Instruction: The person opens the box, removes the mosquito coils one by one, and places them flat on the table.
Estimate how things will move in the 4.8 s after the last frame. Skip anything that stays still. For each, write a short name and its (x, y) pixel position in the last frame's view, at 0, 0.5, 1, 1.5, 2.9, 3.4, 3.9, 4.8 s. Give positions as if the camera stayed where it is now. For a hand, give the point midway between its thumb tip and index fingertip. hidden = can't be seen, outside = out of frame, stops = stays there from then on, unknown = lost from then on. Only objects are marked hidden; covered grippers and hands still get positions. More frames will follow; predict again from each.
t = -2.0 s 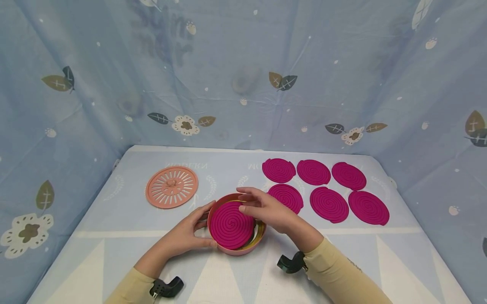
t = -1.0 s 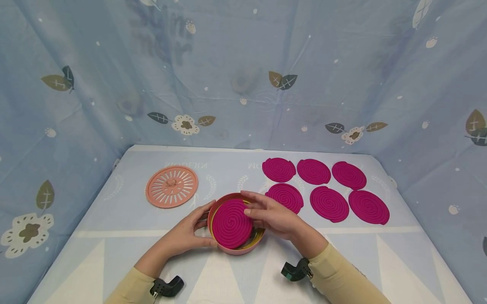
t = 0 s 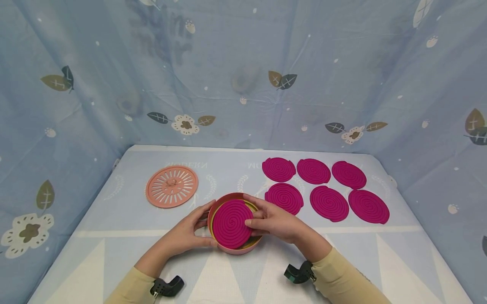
magenta spiral mosquito coil: (233, 224) (232, 224) (233, 224) (234, 222) (244, 220) (252, 220) (261, 220) (277, 224)
right hand: (242, 210) (240, 212) (240, 212) (242, 210) (256, 208) (264, 209) (274, 209) (291, 216)

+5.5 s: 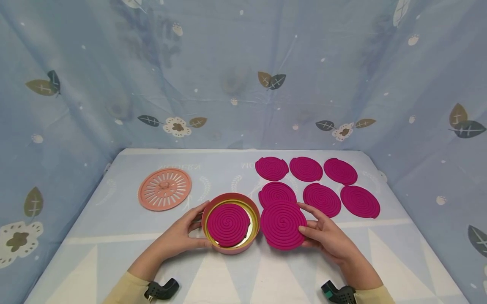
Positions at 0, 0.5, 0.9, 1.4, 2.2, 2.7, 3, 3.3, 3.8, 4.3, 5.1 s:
magenta spiral mosquito coil: (283, 225) (287, 228) (288, 233) (289, 234) (290, 236) (289, 237) stops
right hand: (296, 217) (300, 220) (299, 224) (300, 225) (302, 225) (307, 227) (310, 230) stops

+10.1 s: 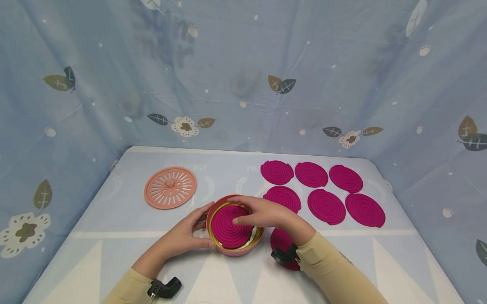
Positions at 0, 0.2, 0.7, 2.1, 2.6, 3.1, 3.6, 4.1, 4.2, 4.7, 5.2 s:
magenta spiral mosquito coil: (232, 226) (232, 226) (233, 227) (235, 227) (238, 227) (236, 227) (236, 227) (236, 226) (236, 225) (239, 220) (245, 218)
right hand: (228, 212) (228, 210) (231, 202) (241, 204) (243, 211) (241, 214) (240, 216) (241, 214) (241, 213) (246, 208) (254, 206)

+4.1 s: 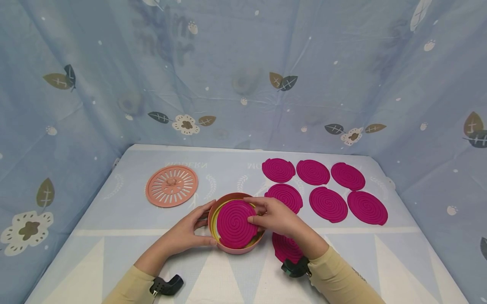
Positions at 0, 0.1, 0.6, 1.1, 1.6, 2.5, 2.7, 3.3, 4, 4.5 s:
magenta spiral mosquito coil: (237, 224) (237, 223) (241, 218) (246, 216) (262, 213) (291, 217) (296, 217) (312, 221) (329, 228) (337, 232)
right hand: (242, 212) (243, 212) (247, 207) (256, 204) (273, 203) (304, 209) (310, 211) (327, 217) (346, 226) (352, 230)

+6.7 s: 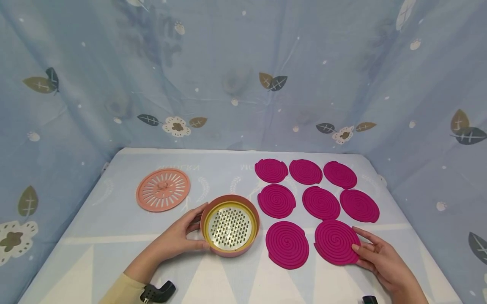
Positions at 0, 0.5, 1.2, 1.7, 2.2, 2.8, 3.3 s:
right hand: (351, 239) (350, 237) (356, 238) (362, 239) stops

